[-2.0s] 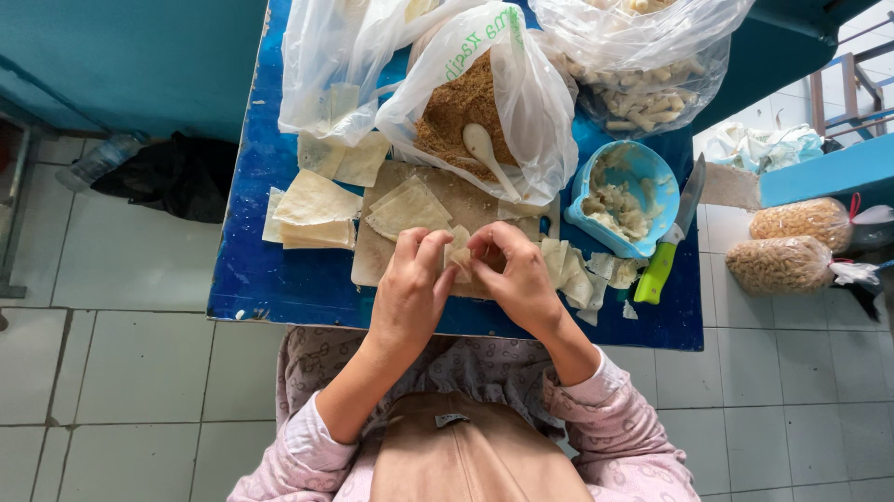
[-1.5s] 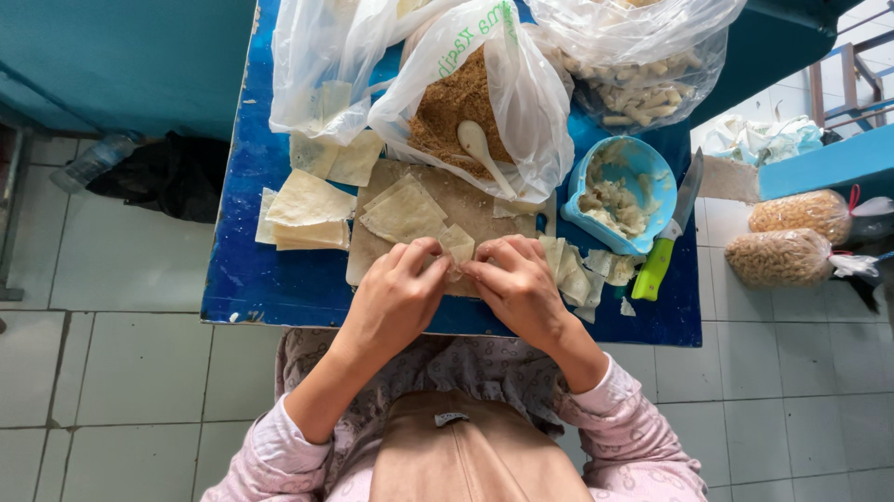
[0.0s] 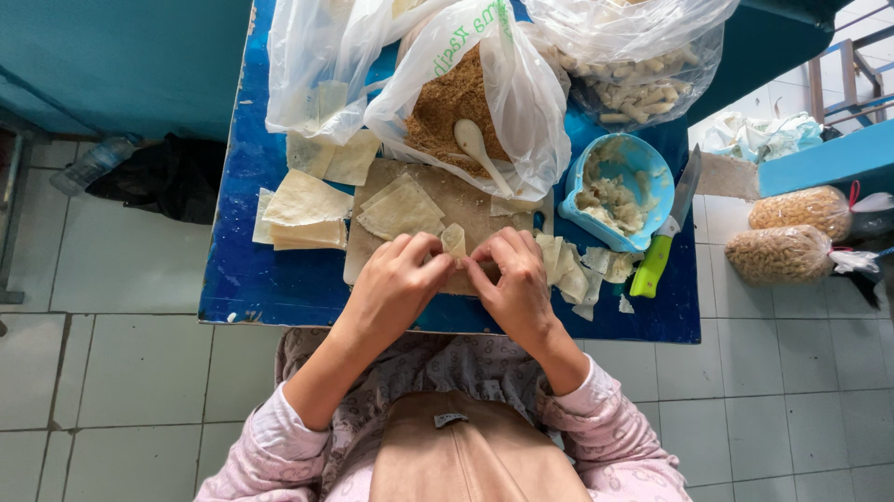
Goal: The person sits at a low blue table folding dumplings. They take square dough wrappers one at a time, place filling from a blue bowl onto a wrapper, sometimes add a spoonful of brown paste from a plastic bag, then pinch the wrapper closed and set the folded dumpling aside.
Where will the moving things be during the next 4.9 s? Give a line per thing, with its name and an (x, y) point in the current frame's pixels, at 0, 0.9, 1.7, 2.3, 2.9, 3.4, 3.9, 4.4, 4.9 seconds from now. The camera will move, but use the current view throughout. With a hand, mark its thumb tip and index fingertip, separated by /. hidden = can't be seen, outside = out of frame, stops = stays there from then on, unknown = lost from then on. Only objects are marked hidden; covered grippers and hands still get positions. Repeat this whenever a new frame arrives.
dough wrapper: (401, 211) (401, 211) (401, 211) (401, 211) (401, 211) (401, 211) (403, 215) (452, 242) (458, 242)
left hand: (445, 275)/(446, 262) (444, 245)/(438, 239) (436, 259)/(439, 242) (440, 254)/(450, 226) (381, 206)/(373, 171) (378, 205)/(371, 200) (375, 196)/(370, 193) (430, 245)/(413, 228) (434, 246)/(431, 241)
right hand: (468, 262)/(476, 261) (459, 248)/(462, 239) (458, 259)/(456, 245) (467, 254)/(462, 234) (469, 240)/(459, 210) outside (442, 251)/(435, 241) (497, 195)/(496, 170) (484, 171)/(477, 154)

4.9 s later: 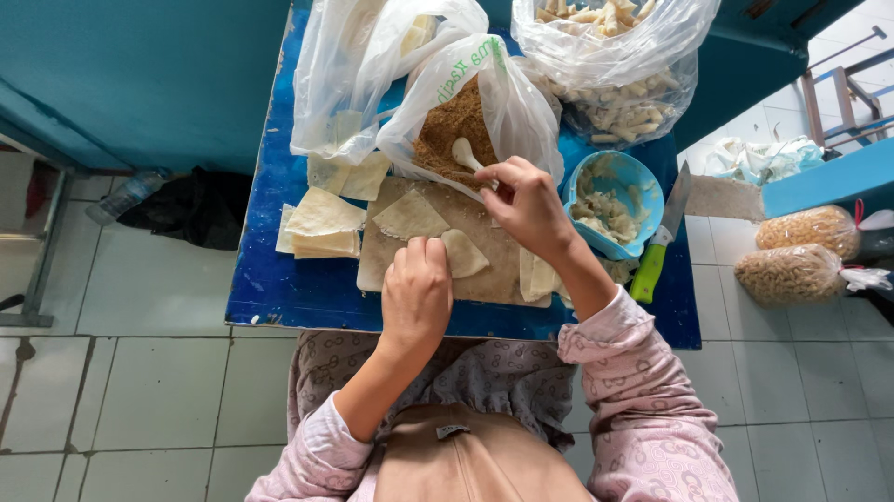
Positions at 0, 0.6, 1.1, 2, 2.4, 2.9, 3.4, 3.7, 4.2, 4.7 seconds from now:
white plastic spoon: (471, 159) (468, 144) (493, 199) (460, 152) stops
left hand: (440, 261)/(437, 255) (449, 263)/(442, 253) (427, 264)/(412, 229) (448, 264)/(440, 233) (450, 267)/(440, 258) (450, 268)/(440, 260) (449, 270)/(443, 249) (445, 281)/(443, 265) (447, 264)/(442, 259) (440, 274)/(439, 267)
right hand: (486, 190)/(479, 175) (496, 129)/(487, 134) (543, 183)/(529, 187) (496, 215)/(483, 187) (473, 255)/(481, 253) (476, 250)/(477, 249) (460, 261)/(464, 248) (475, 281)/(460, 266) (462, 264)/(463, 259) (463, 279)/(460, 270)

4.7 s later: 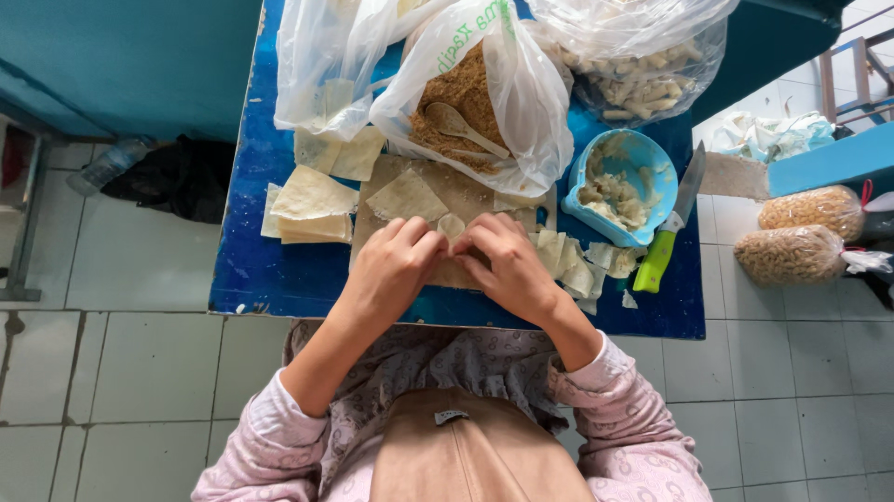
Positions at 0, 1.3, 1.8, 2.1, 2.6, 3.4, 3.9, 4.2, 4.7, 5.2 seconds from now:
white plastic spoon: (461, 128) (461, 128) (461, 128) (461, 128) (461, 128) (461, 128) (460, 127) (467, 129) (469, 120) (474, 226)
dough wrapper: (450, 231) (444, 256) (441, 254) (444, 248) (439, 229) hidden hidden hidden hidden hidden
dough wrapper: (405, 198) (405, 198) (405, 198) (405, 198) (405, 198) (414, 193) (445, 229) (446, 227) (446, 227) (440, 231)
left hand: (439, 258)/(437, 251) (443, 267)/(435, 258) (424, 278)/(430, 246) (418, 267)/(425, 223) (392, 211)/(382, 197) (397, 193)/(390, 167) (420, 225)/(414, 202) (419, 223)/(413, 201) (421, 225)/(413, 201) (413, 235)/(405, 207)
right hand: (463, 263)/(459, 254) (448, 272)/(452, 261) (460, 272)/(451, 252) (461, 265)/(448, 232) (457, 233)/(453, 215) (444, 220)/(440, 213) (490, 151)/(499, 149) (495, 141)/(501, 141) (507, 125)/(500, 125) (521, 240)/(513, 234)

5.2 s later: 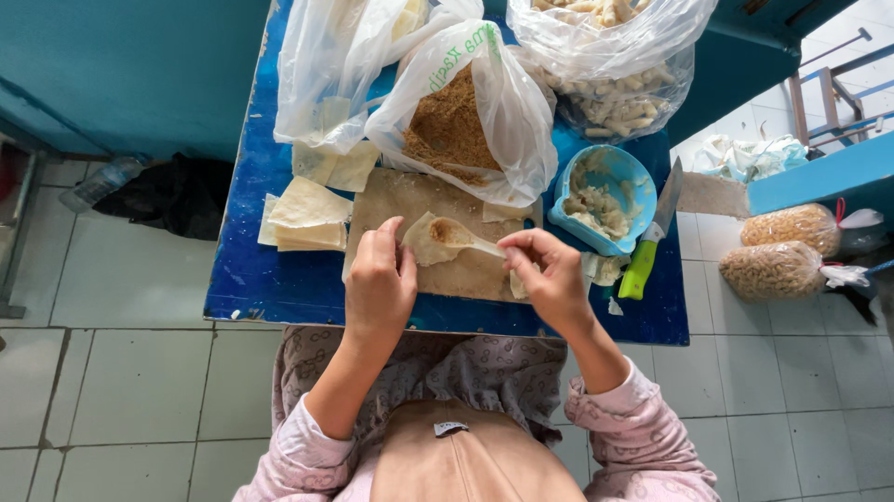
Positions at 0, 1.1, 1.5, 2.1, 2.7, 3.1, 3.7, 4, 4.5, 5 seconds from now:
white plastic spoon: (465, 238) (471, 155) stops
left hand: (405, 247)/(398, 219) (426, 244)/(419, 217) (426, 251)/(416, 232) (425, 253)/(425, 245) (425, 250)/(418, 242) (421, 257)/(417, 249) (423, 250)/(420, 244) (419, 263)/(414, 258) (417, 263)/(419, 227) (411, 273)/(421, 244)
right hand: (510, 251)/(502, 246) (469, 232)/(476, 222) (456, 231)/(453, 222) (450, 256)/(447, 249) (445, 249)/(447, 245) (444, 257)/(443, 250) (441, 251)/(441, 239) (442, 265)/(437, 250) (437, 256)/(434, 245) (444, 260)/(439, 244)

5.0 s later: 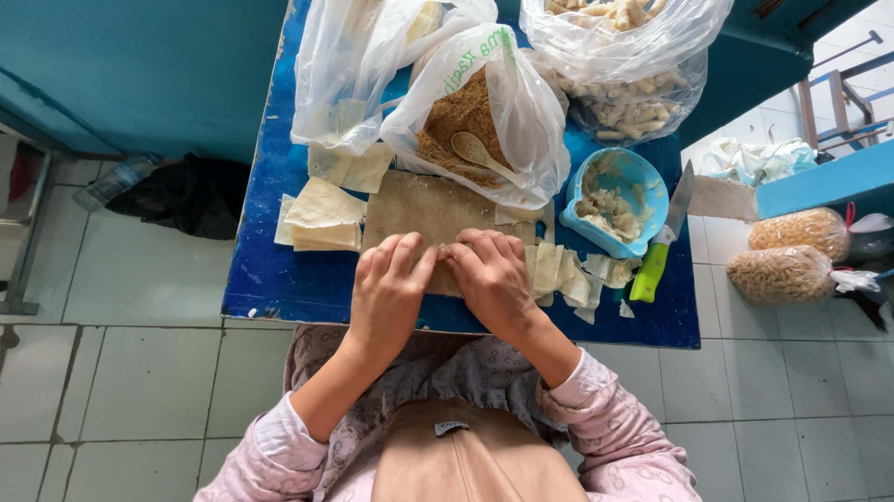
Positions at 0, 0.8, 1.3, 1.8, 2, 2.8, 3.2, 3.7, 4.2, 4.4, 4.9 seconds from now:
dough wrapper: (441, 251) (436, 209) hidden hidden hidden hidden hidden hidden hidden hidden hidden
small stack of dough wrappers: (324, 205) (324, 205) (324, 205) (346, 164) (353, 158) (308, 211) (347, 204) (374, 224) (371, 223) (370, 222) (411, 225)
thin pale dough wrapper: hidden hidden hidden hidden hidden (389, 146) (387, 163) (392, 187) (402, 186) (438, 182) (564, 241)
left hand: (421, 274)/(431, 245) (340, 232)/(307, 192) (275, 243)/(241, 207) (297, 211)/(297, 190) (349, 175)/(343, 151) (286, 180)/(313, 174) (383, 176)/(372, 166) (378, 172)/(382, 164) (380, 179)/(379, 169) (356, 185)/(354, 164) (380, 225)/(335, 165)
right hand: (454, 261)/(449, 245) (457, 208)/(451, 200) unknown

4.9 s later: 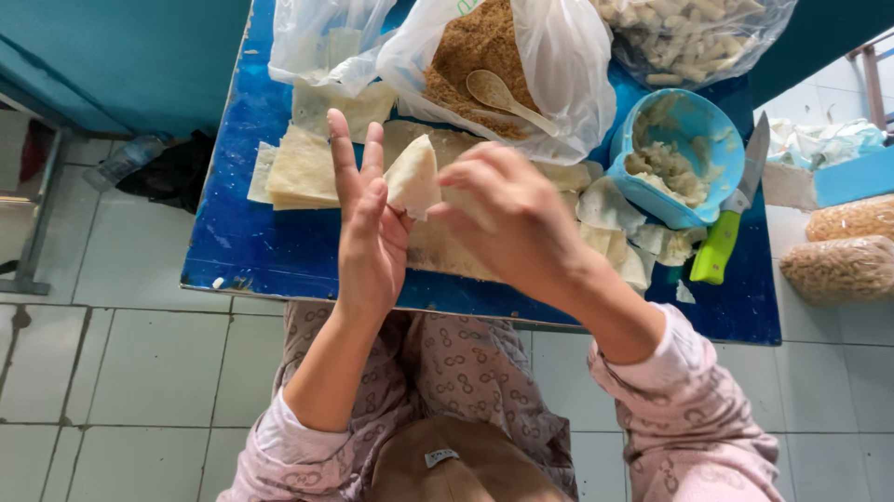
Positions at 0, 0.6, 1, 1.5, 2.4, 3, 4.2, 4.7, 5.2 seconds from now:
small stack of dough wrappers: (412, 179) (419, 172) (331, 152) (420, 242) (384, 223) (376, 174) (414, 206) (403, 202) (410, 216)
dough wrapper: hidden hidden (423, 156) (429, 153) (422, 177) (423, 165) (408, 152) stops
left hand: (380, 187)/(328, 117) (415, 196)/(401, 174) (312, 176)/(321, 165) (410, 197)/(419, 175) (404, 174)/(402, 167) (391, 131)/(382, 144) (408, 199)/(403, 185) (407, 204)/(403, 192) (411, 219)/(393, 192)
right hand: (455, 204)/(463, 182) (445, 169)/(435, 172) (461, 147)/(456, 154) (456, 169)/(451, 164) (441, 164)/(442, 167) (444, 152)/(451, 145) (427, 190)/(419, 165) (425, 188)/(418, 181) (435, 191)/(422, 197)

